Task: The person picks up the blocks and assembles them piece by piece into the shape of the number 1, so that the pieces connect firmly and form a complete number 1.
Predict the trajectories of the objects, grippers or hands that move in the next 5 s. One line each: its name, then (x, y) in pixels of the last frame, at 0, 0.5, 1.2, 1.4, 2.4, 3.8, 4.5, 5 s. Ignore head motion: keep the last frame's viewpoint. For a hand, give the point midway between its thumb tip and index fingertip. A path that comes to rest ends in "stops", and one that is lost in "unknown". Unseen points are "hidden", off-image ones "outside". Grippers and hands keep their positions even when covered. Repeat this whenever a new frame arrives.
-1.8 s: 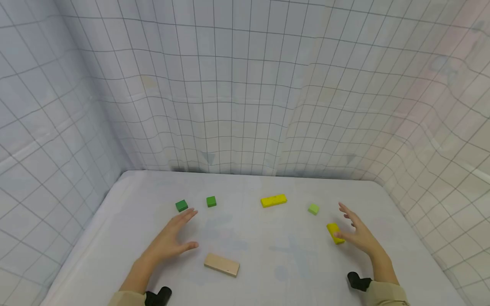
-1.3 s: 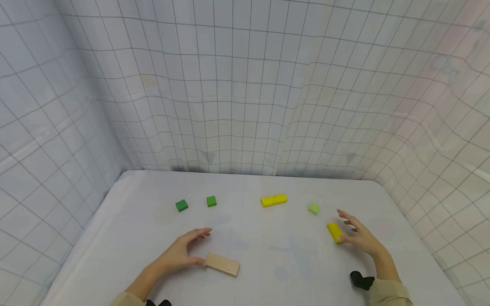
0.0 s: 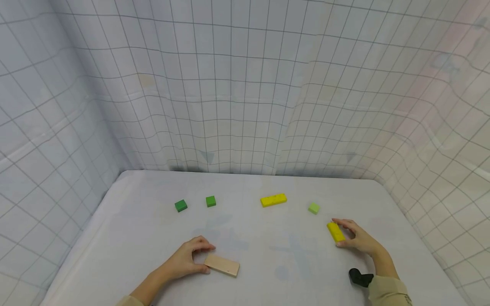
natural wood rectangular block: (222, 265) (222, 265) (235, 263) (245, 261) (272, 260) stops
short yellow block: (336, 232) (336, 232) (336, 232) (336, 232) (336, 232) (334, 228) (303, 225) (282, 228)
left hand: (206, 259) (205, 261) (218, 261) (228, 261) (255, 260) stops

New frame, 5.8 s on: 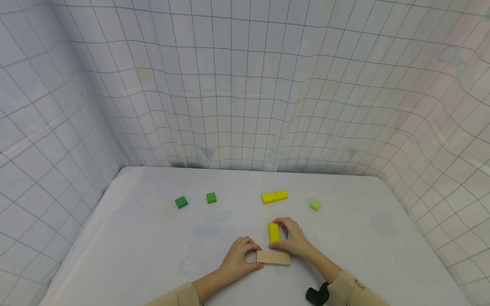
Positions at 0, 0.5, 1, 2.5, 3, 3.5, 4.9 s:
right hand: (263, 233) (266, 229) (264, 233) (275, 208) (273, 198) (268, 196) (269, 197)

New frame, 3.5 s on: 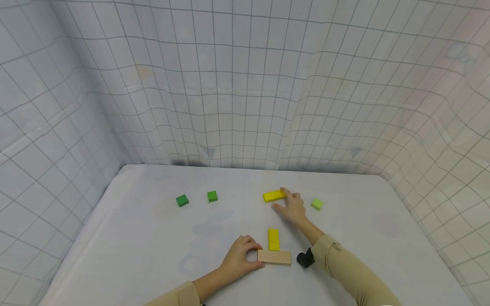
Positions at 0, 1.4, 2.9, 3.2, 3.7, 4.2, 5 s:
long yellow block: (276, 196) (276, 197) (277, 206) (273, 214) stops
right hand: (269, 195) (270, 196) (271, 206) (270, 208) stops

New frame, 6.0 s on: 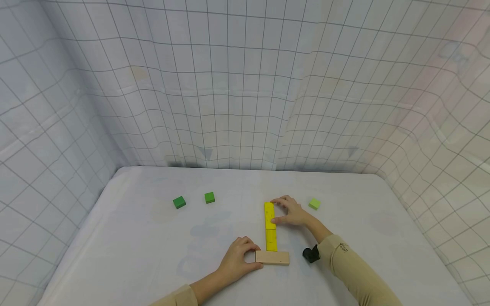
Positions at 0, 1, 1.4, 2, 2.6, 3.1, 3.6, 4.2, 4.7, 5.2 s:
light green cube: (315, 203) (315, 203) (315, 203) (315, 203) (315, 203) (315, 204) (315, 204) (305, 195) (290, 191) (279, 192)
right hand: (262, 211) (262, 211) (272, 200) (305, 198) (306, 202) (307, 204) (308, 203) (298, 195) (284, 191) (272, 192)

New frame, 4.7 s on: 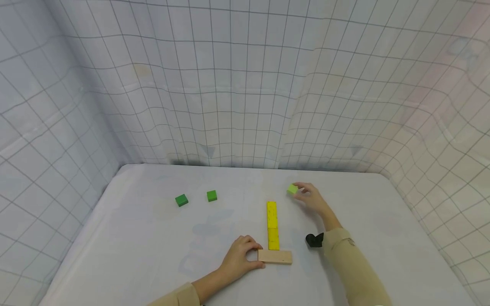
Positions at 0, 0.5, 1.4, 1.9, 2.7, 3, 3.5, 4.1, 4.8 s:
light green cube: (292, 190) (281, 191) (274, 193) stops
right hand: (286, 189) (274, 191) (267, 193) (269, 191) (267, 194) stops

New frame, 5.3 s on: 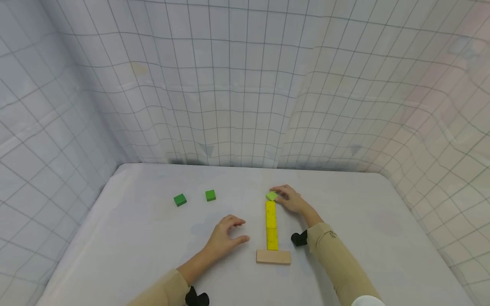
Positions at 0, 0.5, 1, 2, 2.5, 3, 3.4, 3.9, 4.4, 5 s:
medium green cube: (211, 196) (211, 196) (211, 196) (211, 195) (211, 195) (218, 191) (227, 189) (239, 191) (249, 194) (259, 197)
left hand: (240, 230) (214, 197) (204, 194) (203, 196) (203, 195) (210, 192) (219, 190) (231, 192) (241, 194) (252, 197)

